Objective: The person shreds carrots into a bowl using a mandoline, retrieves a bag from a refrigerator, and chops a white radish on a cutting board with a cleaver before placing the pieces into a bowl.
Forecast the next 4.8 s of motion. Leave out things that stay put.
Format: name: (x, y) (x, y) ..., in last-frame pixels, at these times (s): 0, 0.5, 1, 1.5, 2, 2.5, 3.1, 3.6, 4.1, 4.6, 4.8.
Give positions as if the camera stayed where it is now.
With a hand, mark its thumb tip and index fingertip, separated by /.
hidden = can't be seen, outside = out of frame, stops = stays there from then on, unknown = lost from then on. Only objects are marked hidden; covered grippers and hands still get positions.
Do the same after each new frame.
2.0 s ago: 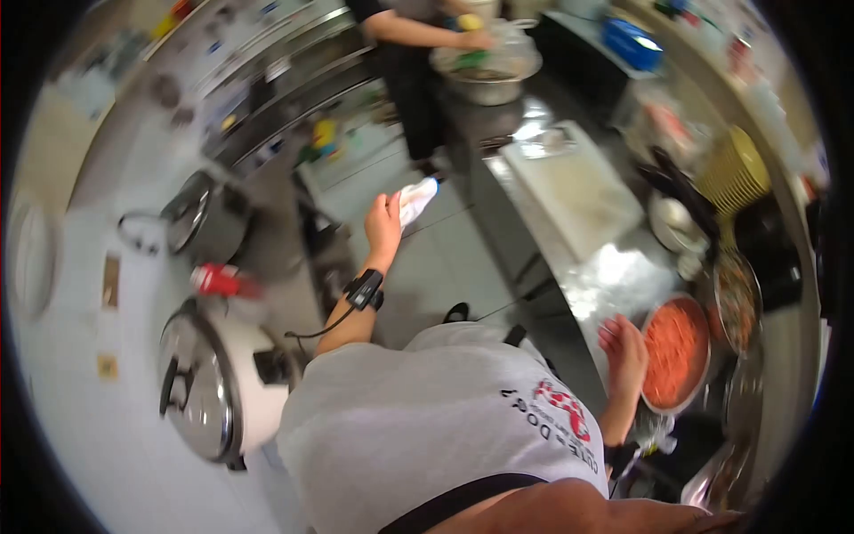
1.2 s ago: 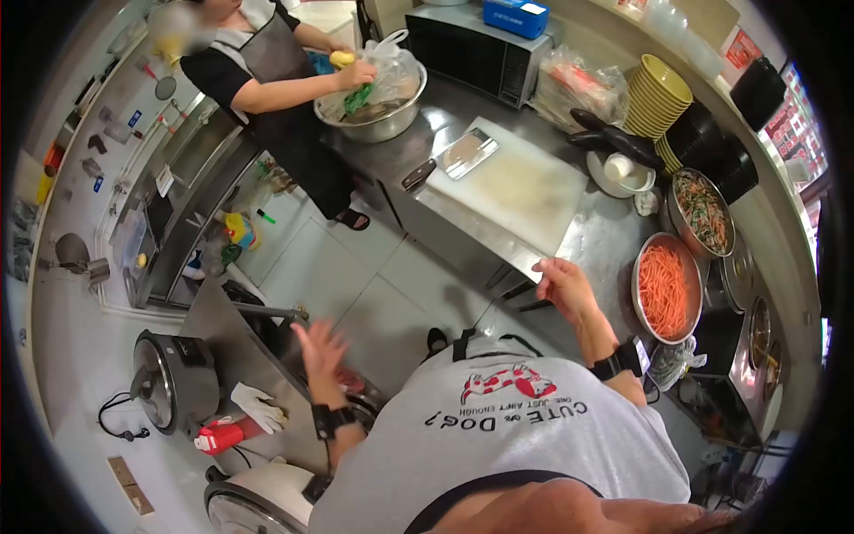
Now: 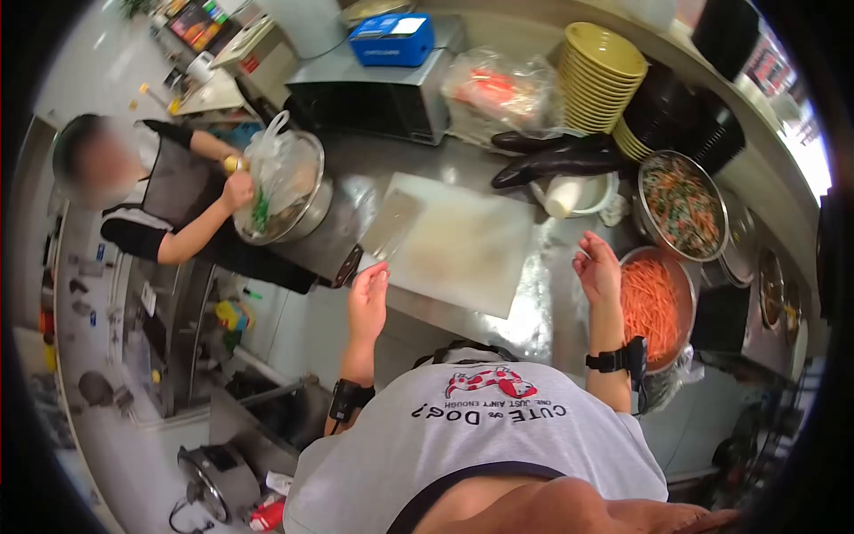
long purple eggplant: (550, 163) (550, 163) (550, 163) (566, 164) (624, 314) (648, 317) (625, 305) stops
long purple eggplant: (560, 144) (560, 144) (560, 144) (560, 144) (555, 153) (557, 140) (641, 310) (644, 298) (654, 291) stops
shorter purple eggplant: (523, 142) (523, 142) (523, 142) (523, 142) (523, 142) (523, 142) (523, 142) (523, 142) (544, 145) (546, 142) (544, 155)
left hand: (382, 275)/(383, 265) (320, 292)/(317, 288) (397, 247)/(391, 230) (506, 184)/(498, 166) (537, 184)/(521, 152) (541, 177)/(528, 166) (617, 319)/(603, 325) (582, 221)/(576, 208) (514, 138)/(501, 151) (513, 131)/(512, 136) (483, 150)/(494, 156)
right hand: (594, 240)/(587, 233) (571, 229)/(573, 222) (573, 162)/(582, 159) (583, 154)/(589, 151) (611, 353)/(619, 337) (626, 347)/(663, 333) (639, 324)/(658, 311) (633, 319)/(646, 312) (638, 316)/(650, 310) (645, 309)/(656, 301) (644, 300)/(653, 291)

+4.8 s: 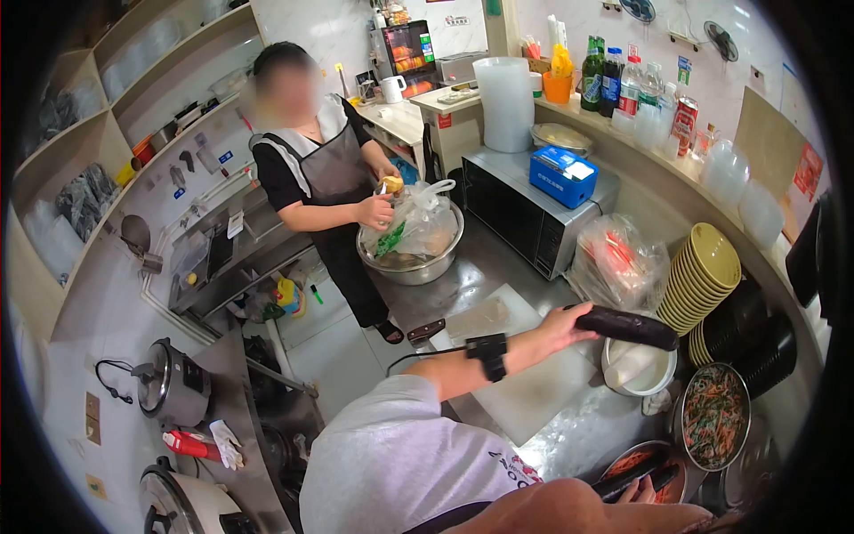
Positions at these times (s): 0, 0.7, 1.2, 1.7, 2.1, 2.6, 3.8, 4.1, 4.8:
long purple eggplant: (654, 481) (632, 495) stops
shorter purple eggplant: (627, 327) (508, 222) (556, 465) outside (645, 510) stops
steel cleaver with dark handle: (470, 320) (470, 320) (470, 320) (470, 320) (470, 320) (475, 323) (533, 402) (532, 415) (546, 415)
peeled white radish piece: hidden (624, 343) (624, 343) (624, 343) (624, 343) (624, 343) (624, 343) (634, 338) (647, 332)
left hand: (586, 301)/(591, 310) (459, 233)/(478, 236) (518, 442)/(525, 435) (451, 348)/(456, 357) (437, 337)/(445, 342) (422, 339)/(413, 328) (580, 351)/(585, 338) (629, 340)/(632, 329) (645, 350)/(653, 313)
right hand: (639, 482)/(651, 478) (578, 444)/(583, 435) (573, 468)/(562, 452) (617, 532)/(613, 527) (634, 510)/(639, 523) (629, 450)/(616, 460) (515, 450)/(527, 452) (518, 462)/(530, 462) (532, 459)/(542, 460)

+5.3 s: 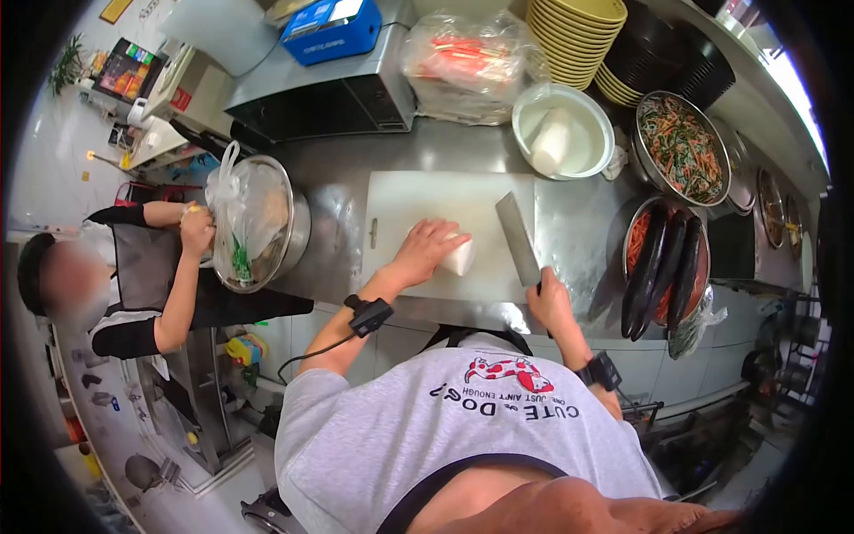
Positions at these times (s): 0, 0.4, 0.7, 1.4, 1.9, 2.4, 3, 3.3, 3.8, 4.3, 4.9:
steel cleaver with dark handle: (516, 240) (469, 225) (448, 239) (442, 228) (435, 225) (433, 231) (445, 252) (454, 219) (461, 211) (450, 233) (447, 237)
peeled white radish piece: (454, 251) (439, 238) (438, 243) (439, 240) (437, 240) (405, 256) (405, 256) (426, 276) (430, 247) (431, 249) (429, 242)
white radish half: hidden hidden hidden hidden hidden hidden (454, 224) (462, 211) stops
left hand: (434, 256)/(464, 235) (444, 266)/(438, 245) (448, 259)/(440, 242) (443, 250)/(442, 235) (442, 251)/(441, 237) (427, 230)/(420, 188) (450, 261)/(446, 216) (443, 295)/(449, 258) (445, 272)/(454, 256) (446, 264)/(451, 249) (445, 261)/(448, 248)
right hand: (532, 282)/(540, 279) (501, 261)/(513, 262) (478, 276)/(490, 276) (474, 261)/(489, 260) (470, 252)/(485, 250) (466, 256)/(481, 254) (480, 275)/(479, 265) (483, 245)/(493, 244) (493, 245)/(500, 243) (488, 268)/(495, 265) (492, 279)/(496, 273)

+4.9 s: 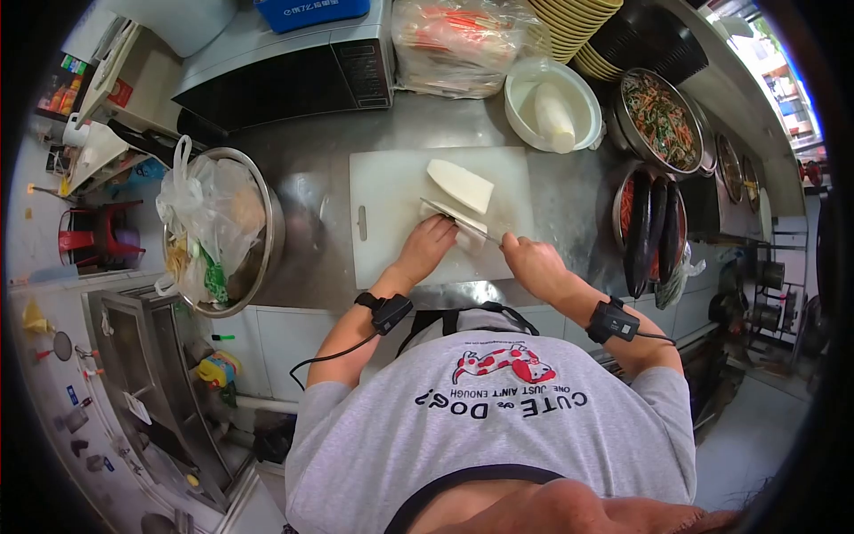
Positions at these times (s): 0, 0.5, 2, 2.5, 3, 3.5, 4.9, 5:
steel cleaver with dark handle: (456, 219) (457, 216) (458, 213) (479, 223) (456, 214) (450, 215) (443, 214) (439, 211)
peeled white radish piece: (455, 227) (455, 223) (457, 241) (448, 246) (458, 244) (464, 236) stops
left hand: (453, 244)/(456, 230) (453, 242)/(456, 228) (448, 244)/(451, 226) (448, 255)/(433, 233) (452, 251)/(459, 230) (452, 249)/(460, 229) (452, 246)/(456, 232) (449, 247)/(454, 234)
right hand: (512, 257)/(515, 251) (510, 253)/(517, 248) (497, 250)/(506, 248) (517, 259)/(524, 257) (497, 248)/(503, 245) (495, 251)/(495, 244) (482, 245)/(489, 244) (481, 247)/(487, 245)

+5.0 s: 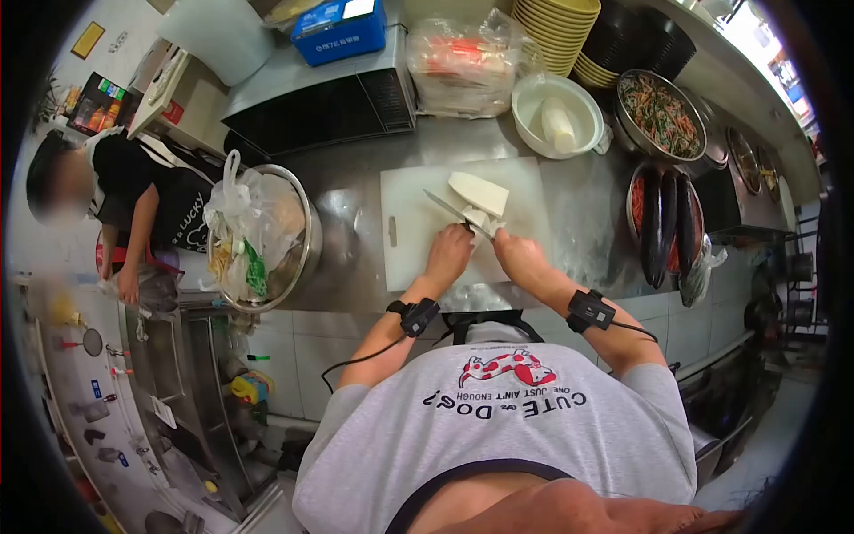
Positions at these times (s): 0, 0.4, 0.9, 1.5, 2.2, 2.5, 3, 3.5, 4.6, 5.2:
steel cleaver with dark handle: (458, 214) (454, 218) (458, 220) (455, 221) (451, 224) (449, 224) (448, 226) (449, 230) (475, 210) (469, 212)
left hand: (470, 247)/(473, 235) (466, 248)/(471, 238) (467, 248)/(470, 239) (465, 246)/(466, 239) (464, 251)/(464, 243) (461, 253)/(462, 246) (460, 252)/(461, 245) (459, 252)/(459, 247) (479, 241)/(475, 224) (478, 240)/(480, 227)
right hand: (498, 243)/(504, 242) (498, 251)/(503, 248) (501, 255)/(502, 249) (497, 255)/(498, 250) (497, 260)/(498, 255) (496, 262)/(495, 255) (492, 258)/(494, 254) (490, 262)/(493, 259) (514, 236)/(517, 234) (514, 239)/(513, 235)

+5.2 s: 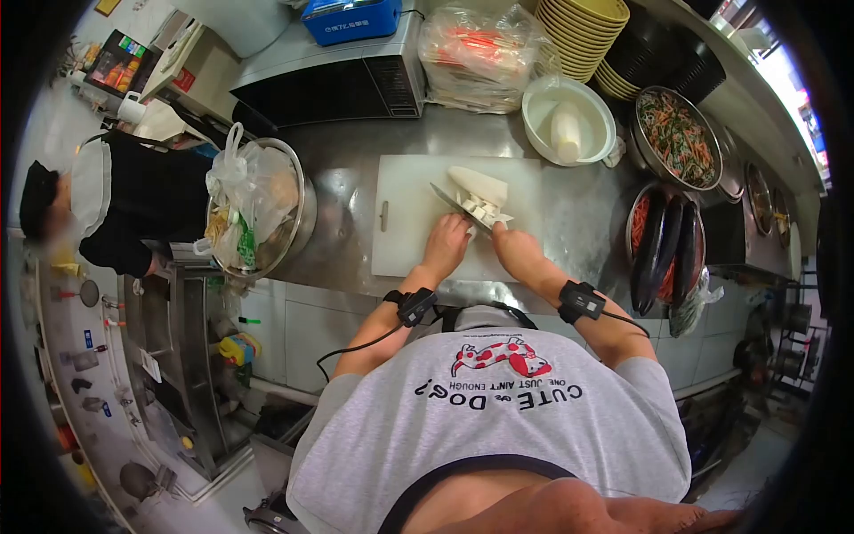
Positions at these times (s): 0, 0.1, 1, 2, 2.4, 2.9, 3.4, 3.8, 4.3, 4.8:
steel cleaver with dark handle: (460, 208) (459, 206) (454, 209) (450, 215) (445, 212) (439, 214) (437, 215) (441, 222) stops
left hand: (466, 237)/(470, 225) (467, 235)/(469, 225) (466, 241)/(466, 234) (460, 241)/(461, 234) (457, 242)/(458, 238) (452, 246)/(455, 240) (450, 245)/(454, 239) (450, 248)/(453, 243) stops
right hand: (502, 242)/(503, 238) (505, 243)/(504, 237) (491, 243)/(495, 242) (481, 246)/(490, 246) (484, 247)/(488, 244) (479, 248)/(483, 247) (477, 250)/(482, 249) (477, 258)/(482, 256) (474, 258)/(479, 254) (471, 264)/(478, 261)

